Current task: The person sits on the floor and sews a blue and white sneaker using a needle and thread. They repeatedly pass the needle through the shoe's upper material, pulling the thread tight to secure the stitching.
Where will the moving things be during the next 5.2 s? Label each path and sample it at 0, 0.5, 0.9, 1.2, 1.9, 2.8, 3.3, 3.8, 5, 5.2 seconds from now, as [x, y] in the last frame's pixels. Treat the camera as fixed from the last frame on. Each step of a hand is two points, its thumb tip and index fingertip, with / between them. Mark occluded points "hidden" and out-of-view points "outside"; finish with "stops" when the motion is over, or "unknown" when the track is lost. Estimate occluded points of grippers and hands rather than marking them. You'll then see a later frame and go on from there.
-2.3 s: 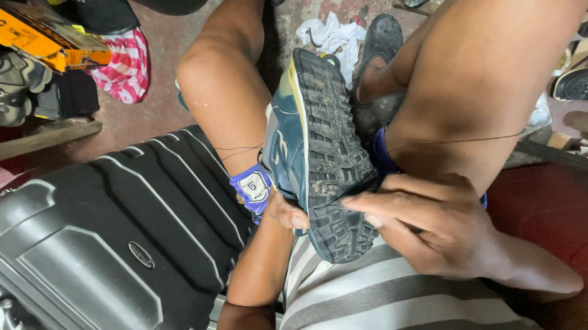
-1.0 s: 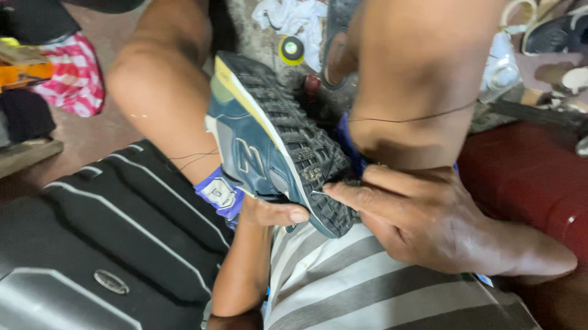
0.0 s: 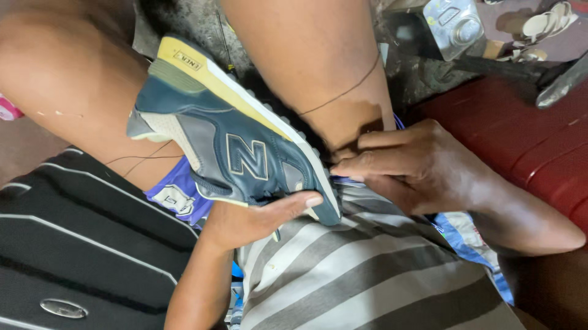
blue and white sneaker: [231, 133] [233, 136] [232, 132] [233, 132] [235, 134] [235, 135] [235, 134] [237, 130] [219, 116] [223, 117]
left hand: [311, 207]/[304, 188] [298, 207]/[292, 181] [298, 192]/[291, 181] [306, 185]/[298, 168] [311, 196]/[295, 178] [314, 200]/[288, 175] [314, 199]/[310, 183] [321, 195]/[294, 170] [306, 199]/[293, 190] [309, 182]/[294, 166]
right hand: [362, 172]/[337, 164] [354, 185]/[333, 171] [359, 190]/[332, 172] [357, 184]/[329, 168] [362, 182]/[335, 168] [359, 181]/[338, 165] [360, 184]/[337, 164] [352, 180]/[348, 168] [345, 182]/[345, 177] [342, 168]/[338, 163]

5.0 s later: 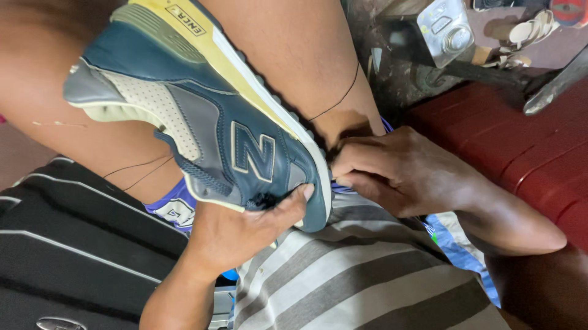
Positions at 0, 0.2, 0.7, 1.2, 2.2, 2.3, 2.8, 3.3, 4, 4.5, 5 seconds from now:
blue and white sneaker: [213, 115] [216, 116] [244, 129] [275, 130] [270, 142] [270, 139] [273, 140] [230, 130] [213, 129] [214, 127] [210, 133]
black thread: [338, 102] [338, 102] [118, 201] [136, 199] [352, 127] [353, 125] [350, 115] [348, 108] [339, 107] [336, 109] [335, 112]
left hand: [304, 199]/[291, 190] [307, 181]/[292, 165] [28, 194]/[41, 200] [265, 194]/[256, 188] [290, 171]/[284, 135] [291, 170]/[284, 129] [293, 185]/[291, 152] [261, 182]/[253, 156] [253, 180]/[248, 159] [236, 183]/[233, 165] [239, 180]/[237, 167]
right hand: [344, 180]/[344, 175] [340, 166]/[336, 161] [360, 164]/[351, 162] [385, 156]/[373, 151] [385, 152]/[374, 148] [383, 154]/[377, 149] [374, 176]/[365, 171] [357, 170]/[347, 163] [349, 180]/[340, 166] [353, 177]/[346, 164] [339, 180]/[370, 166]

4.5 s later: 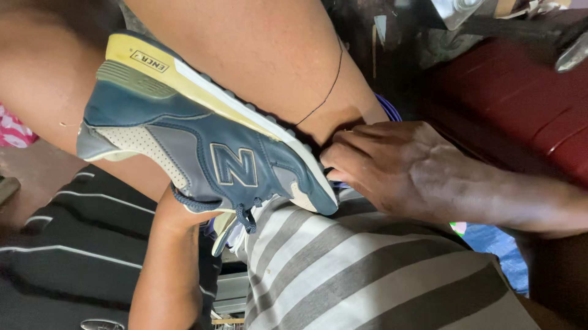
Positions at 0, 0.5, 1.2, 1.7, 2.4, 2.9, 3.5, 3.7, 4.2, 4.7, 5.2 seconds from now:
wooden-handled sewing awl: hidden hidden hidden hidden [358, 166] [331, 198] [367, 203] [333, 192] [365, 173] [397, 153] [349, 168]
black thread: [324, 101] [323, 105] [325, 106] [329, 100] [335, 94] [342, 91] [325, 97] [335, 94] [336, 127] [344, 133] [337, 126]
left hand: [235, 183]/[231, 167] [239, 180]/[235, 167] [158, 199]/[145, 191] [347, 174]/[346, 161] [252, 224]/[240, 189] [243, 261]/[257, 254] [346, 223]/[341, 160] [352, 218]/[340, 142] [365, 209]/[336, 117] [144, 212]/[140, 210] [232, 186]/[216, 166]
right hand: [344, 174]/[335, 162] [330, 179]/[364, 160] [369, 148]/[417, 139] [356, 197]/[362, 166] [346, 177]/[350, 173] [316, 189]/[321, 180] [352, 228]/[347, 215] [337, 176]/[337, 165] [419, 160]/[414, 133] [399, 158]/[372, 120] [316, 212]/[303, 144]

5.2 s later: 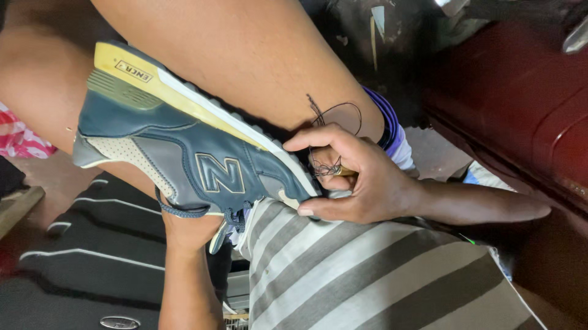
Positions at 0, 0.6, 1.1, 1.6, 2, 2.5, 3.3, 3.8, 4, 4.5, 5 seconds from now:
blue and white sneaker: [193, 142] [191, 141] [190, 151] [196, 144] [196, 144] [239, 127] [236, 122] [228, 129] [219, 134] [221, 139] [236, 127]
wooden-handled sewing awl: [337, 170] [334, 172] [360, 160] [359, 160] [357, 160] [358, 149] [356, 146] [352, 154] [350, 157] [355, 157] [364, 149]
black thread: [326, 128] [324, 126] [319, 140] [353, 149] [320, 145] [299, 149] [166, 179] [160, 184] [162, 186] [155, 185] [151, 190]
left hand: [229, 191]/[212, 173] [111, 202]/[118, 215] [230, 197]/[224, 185] [50, 202]/[74, 234] [192, 213]/[180, 191] [104, 193]/[121, 218] [74, 218]/[69, 215] [252, 195]/[250, 174] [242, 201]/[229, 169] [174, 210]/[122, 189] [110, 206]/[113, 198]
right hand: [307, 214]/[291, 148] [307, 214]/[290, 144] [350, 209]/[323, 124] [423, 82]/[421, 75] [339, 187]/[313, 112] [332, 181]/[333, 139] [337, 185]/[329, 143] [327, 192]/[322, 145] [322, 200]/[321, 150] [328, 197]/[321, 153] [337, 187]/[336, 140]

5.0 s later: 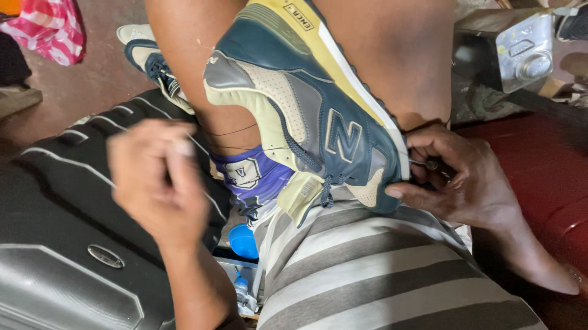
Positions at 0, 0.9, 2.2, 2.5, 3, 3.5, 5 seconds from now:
blue and white sneaker: [314, 105] [254, 118] [271, 117] [280, 141] [293, 152] [292, 136] [292, 108]
wooden-handled sewing awl: [432, 165] [499, 140] [479, 140] [521, 122] [368, 256] [413, 183] [376, 202]
black thread: [234, 131] [420, 163] [472, 87] [448, 136] [437, 135] stops
left hand: [186, 133]/[191, 126] [287, 182]/[290, 158] [345, 199]/[339, 174] [315, 237]/[288, 155] [287, 249]/[278, 153] [328, 194]/[316, 146] [329, 209]/[302, 122]
right hand: [391, 192]/[405, 149] [480, 148]/[479, 162] [458, 143]/[453, 167] [515, 138]/[493, 143] [397, 252]/[386, 243] [379, 245]/[389, 162] [407, 213]/[394, 195]

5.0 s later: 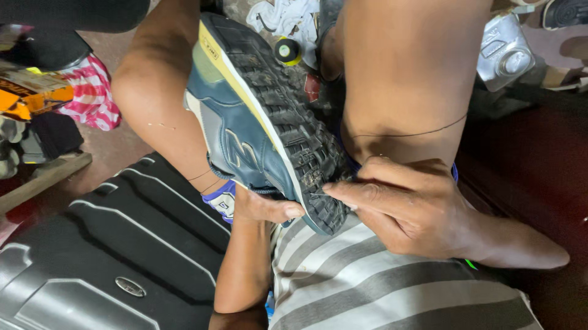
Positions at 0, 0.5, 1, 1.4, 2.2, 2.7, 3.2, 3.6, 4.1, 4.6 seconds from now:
wooden-handled sewing awl: [324, 194] [340, 189] [348, 185] hidden hidden hidden hidden hidden hidden hidden
black thread: [409, 135] [409, 135] [409, 135] [409, 135] [409, 135] [409, 135] [409, 135] [409, 135] [220, 146] [190, 139]
left hand: [300, 210]/[268, 137] [325, 205]/[311, 171] [336, 203]/[323, 182] [334, 201]/[318, 184] [328, 202]/[314, 183] [333, 203]/[326, 188] [340, 199]/[332, 187] [334, 204]/[329, 188] [187, 167]/[187, 168] [275, 187]/[272, 177]
right hand: [357, 202]/[334, 185] [370, 189]/[344, 179] [367, 182]/[351, 172] [381, 184]/[355, 171] [374, 189]/[355, 172] [377, 188]/[355, 170] [368, 179]/[357, 169] [370, 179]/[368, 182] [376, 168]/[369, 168] [383, 169]/[369, 163]

